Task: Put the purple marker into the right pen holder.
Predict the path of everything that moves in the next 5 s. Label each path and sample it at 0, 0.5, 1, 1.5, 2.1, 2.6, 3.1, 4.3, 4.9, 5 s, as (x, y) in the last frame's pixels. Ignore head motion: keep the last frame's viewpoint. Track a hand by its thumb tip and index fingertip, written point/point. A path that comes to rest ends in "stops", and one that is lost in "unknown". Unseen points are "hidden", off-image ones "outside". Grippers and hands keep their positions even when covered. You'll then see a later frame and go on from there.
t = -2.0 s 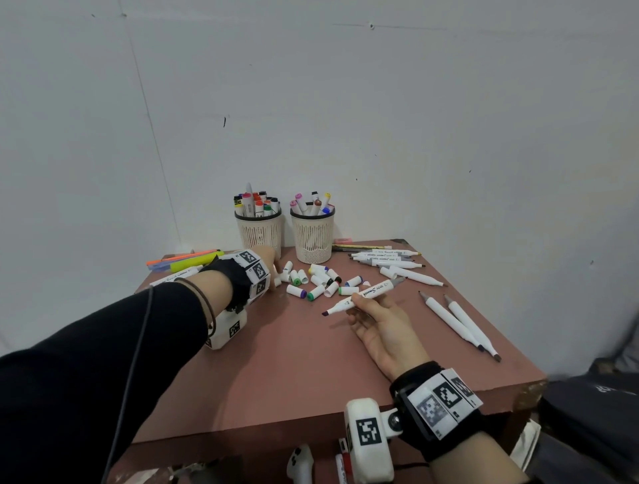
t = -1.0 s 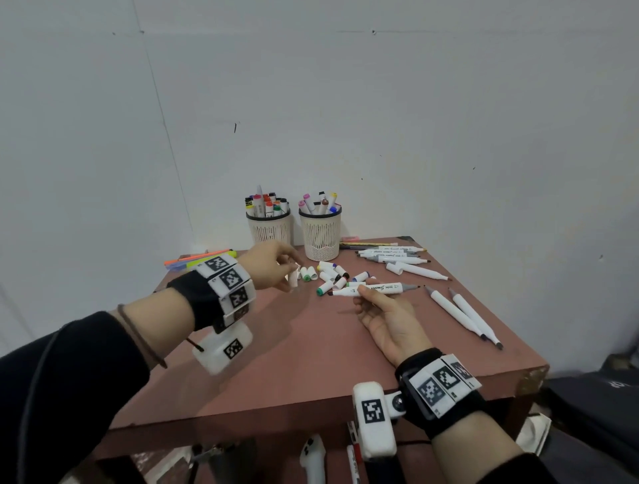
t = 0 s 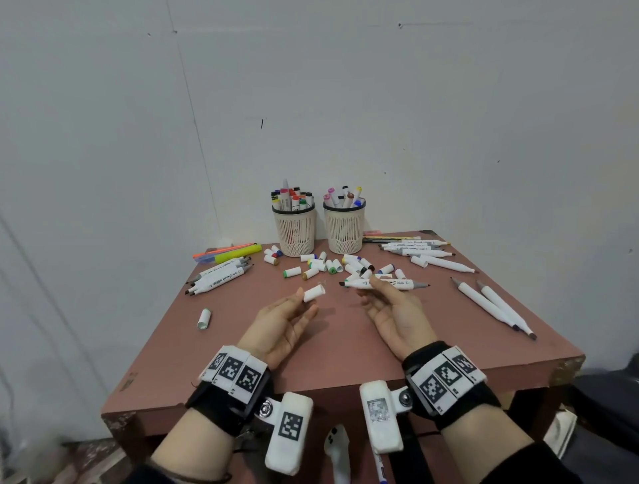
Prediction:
purple marker with white barrel: (384, 284) (379, 284) (364, 292) (360, 296) (332, 276) (285, 261) (284, 258) (288, 257) (293, 257) (296, 258)
white cap with purple end: (313, 293) (323, 294) (323, 307) (320, 311) (309, 295) (273, 285) (274, 281) (276, 280) (281, 282) (283, 281)
left hand: (303, 289)/(311, 293) (311, 294)/(315, 294) (325, 309)/(330, 302) (322, 312)/(327, 304) (306, 297)/(309, 294) (276, 284)/(276, 285) (275, 283)/(277, 283) (275, 283)/(279, 281) (284, 285)/(282, 280) (285, 287)/(281, 280)
right hand: (369, 279)/(369, 275) (361, 282)/(362, 277) (344, 298)/(352, 286) (335, 308)/(347, 294) (344, 300)/(347, 286) (342, 259)/(330, 251) (328, 252)/(318, 253) (351, 266)/(335, 257) (382, 279)/(372, 273) (377, 263)/(369, 260)

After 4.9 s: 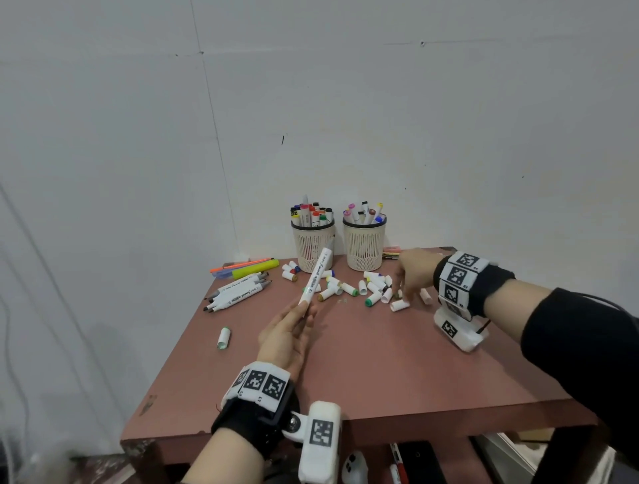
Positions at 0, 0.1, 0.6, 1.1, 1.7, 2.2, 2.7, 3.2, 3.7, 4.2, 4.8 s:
purple marker with white barrel: (316, 275) (319, 277) (311, 281) (317, 284) (315, 285) (317, 285) (318, 286) (317, 286) (319, 286) (349, 291) (360, 306)
white cap with purple end: (304, 301) (305, 301) (294, 303) (295, 307) (294, 307) (295, 307) (295, 307) (295, 307) (297, 307) (318, 306) (322, 310)
white cap with purple end: (425, 296) (425, 296) (425, 296) (425, 296) (425, 296) (425, 296) (425, 296) (425, 296) (431, 311) (423, 297) (427, 302)
white cap with blue end: hidden hidden hidden (379, 271) (409, 282) (399, 276) stops
left hand: (307, 305)/(305, 299) (307, 307)/(303, 299) (300, 308)/(293, 297) (309, 310)/(299, 297) (306, 310)/(296, 297) (306, 310)/(297, 297) (308, 310)/(298, 297) (308, 310)/(298, 296) (308, 309)/(300, 297) (322, 309)/(323, 298) (329, 310)/(330, 305)
right hand: (406, 299)/(395, 293) (400, 282)/(392, 278) (383, 287)/(367, 278) (396, 285)/(374, 275) (415, 283)/(401, 281) (420, 262)/(397, 263) (412, 260)/(394, 267) (431, 301)/(413, 292) (438, 316)/(418, 304) (418, 297)/(420, 291) (433, 298)/(434, 297)

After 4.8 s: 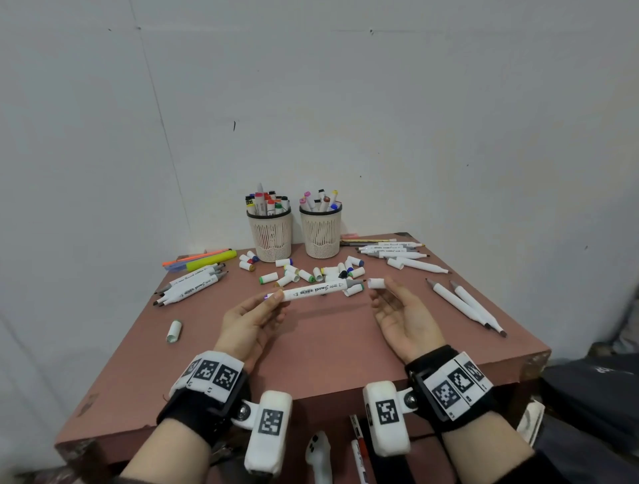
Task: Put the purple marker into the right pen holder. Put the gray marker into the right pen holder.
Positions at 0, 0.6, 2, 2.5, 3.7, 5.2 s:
purple marker with white barrel: (313, 290) (320, 299) (314, 304) (320, 250) (309, 185) (319, 201)
gray marker with white barrel: (478, 307) (478, 307) (478, 307) hidden (441, 266) (381, 285)
white cap with purple end: (275, 296) (281, 302) (274, 303) (277, 240) (302, 162) (319, 196)
white cap with purple end: (376, 283) (361, 295) (352, 304) (360, 261) hidden hidden
left hand: (281, 296)/(283, 291) (286, 302)/(290, 298) (275, 302)/(272, 297) (279, 240)/(275, 235) (302, 166)/(302, 156) (287, 286)/(298, 276)
right hand: (381, 280)/(383, 279) (365, 292)/(369, 287) (354, 305)/(360, 300) (403, 280)/(398, 270) (432, 263)/(422, 252) (383, 277)/(386, 273)

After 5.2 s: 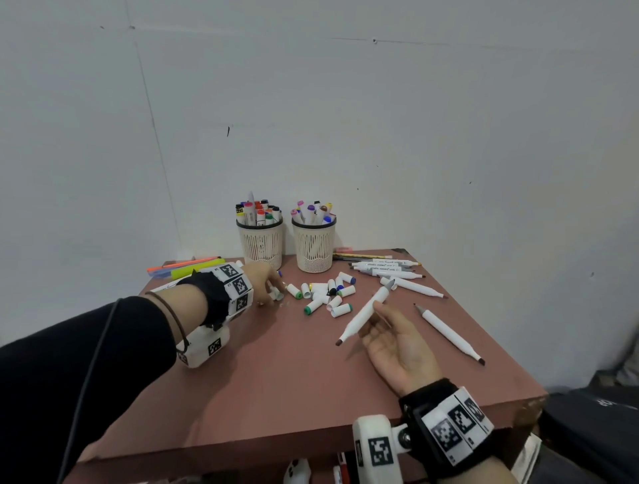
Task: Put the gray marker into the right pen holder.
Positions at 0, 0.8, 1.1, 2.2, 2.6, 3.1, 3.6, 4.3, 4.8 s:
gray marker with white barrel: (364, 313) (369, 315) (371, 316) (360, 315) (336, 317) (323, 324) (309, 331) (302, 339) (295, 334)
white cap with gray end: hidden hidden hidden (284, 327) (277, 334) (284, 339) (283, 338) (277, 340) (269, 334)
left hand: (271, 302)/(284, 291) (317, 298)/(320, 290) (316, 289)/(312, 280) (280, 326)/(288, 331) (273, 332)/(279, 333) (278, 340)/(283, 333) (275, 341)/(279, 338) (273, 339)/(278, 341) (278, 340)/(278, 334)
right hand: (370, 302)/(372, 298) (371, 305)/(376, 302) (372, 305)/(377, 303) (365, 303)/(368, 304) (346, 306)/(349, 300) (333, 314)/(335, 303) (314, 328)/(314, 318) (306, 332)/(303, 329) (315, 321)/(308, 319)

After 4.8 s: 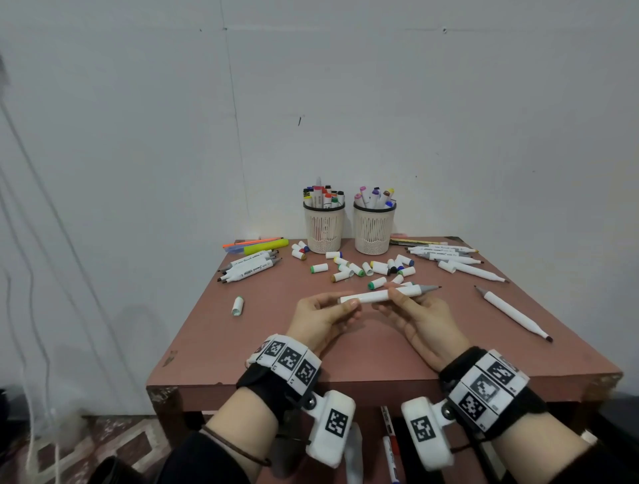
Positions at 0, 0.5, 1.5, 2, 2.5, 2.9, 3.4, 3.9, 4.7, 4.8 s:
gray marker with white barrel: (384, 294) (329, 267) (321, 264) (322, 265) (323, 264) (291, 262) (298, 262) (300, 262) (342, 269) (346, 269)
white cap with gray end: (348, 299) (314, 289) (306, 286) (307, 286) (308, 286) (285, 287) (290, 286) (292, 285) (315, 283) (318, 284)
white cap with gray end: (446, 266) (446, 266) (446, 266) (446, 266) (446, 266) (446, 266) (445, 265) (436, 276) (413, 302) (415, 301)
left hand: (357, 304)/(356, 300) (321, 288)/(315, 287) (316, 284)/(311, 284) (317, 284)/(311, 283) (316, 284)/(312, 283) (294, 279)/(290, 281) (297, 280)/(292, 282) (299, 280)/(292, 282) (324, 283)/(319, 277) (326, 284)/(323, 277)
right hand: (392, 290)/(383, 288) (387, 261)/(380, 252) (413, 264)/(396, 253) (408, 259)/(391, 260) (413, 270)/(397, 266) (420, 257)/(401, 260) (460, 263)/(443, 257) (439, 278)/(435, 277) (407, 308)/(406, 291) (409, 306)/(411, 288)

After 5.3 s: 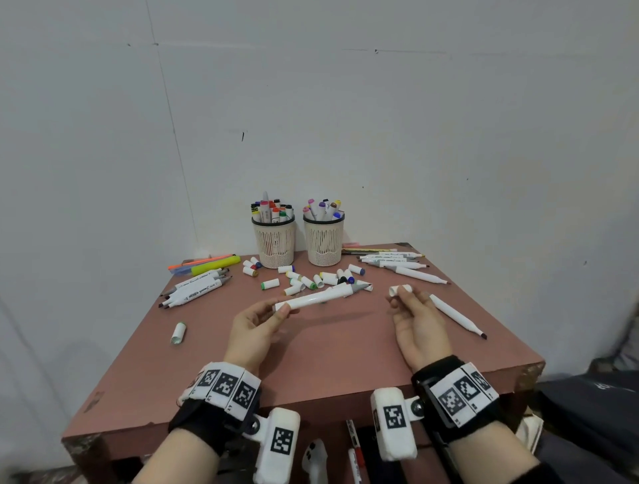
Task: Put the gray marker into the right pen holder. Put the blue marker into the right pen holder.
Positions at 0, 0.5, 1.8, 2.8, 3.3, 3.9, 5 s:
gray marker with white barrel: (318, 296) (322, 303) (307, 291) (292, 192) (307, 197) (312, 214) (322, 213)
blue marker with white barrel: (456, 315) (456, 315) (456, 315) (432, 303) (378, 273) (383, 286) (386, 286)
white cap with gray end: (283, 306) (287, 309) (267, 294) (269, 175) (296, 178) (311, 209) (322, 209)
white cap with gray end: (400, 290) (385, 292) (349, 289) (312, 209) hidden hidden hidden
left hand: (285, 305)/(289, 298) (290, 310)/(294, 299) (267, 291)/(267, 288) (275, 172)/(275, 168) (298, 176)/(297, 164) (310, 219)/(312, 201) (338, 279)/(344, 272)
right hand: (398, 289)/(406, 284) (383, 296)/(393, 283) (389, 290)/(394, 279) (441, 310)/(422, 302) (376, 284)/(376, 254) (377, 294)/(383, 273) (381, 293)/(386, 274)

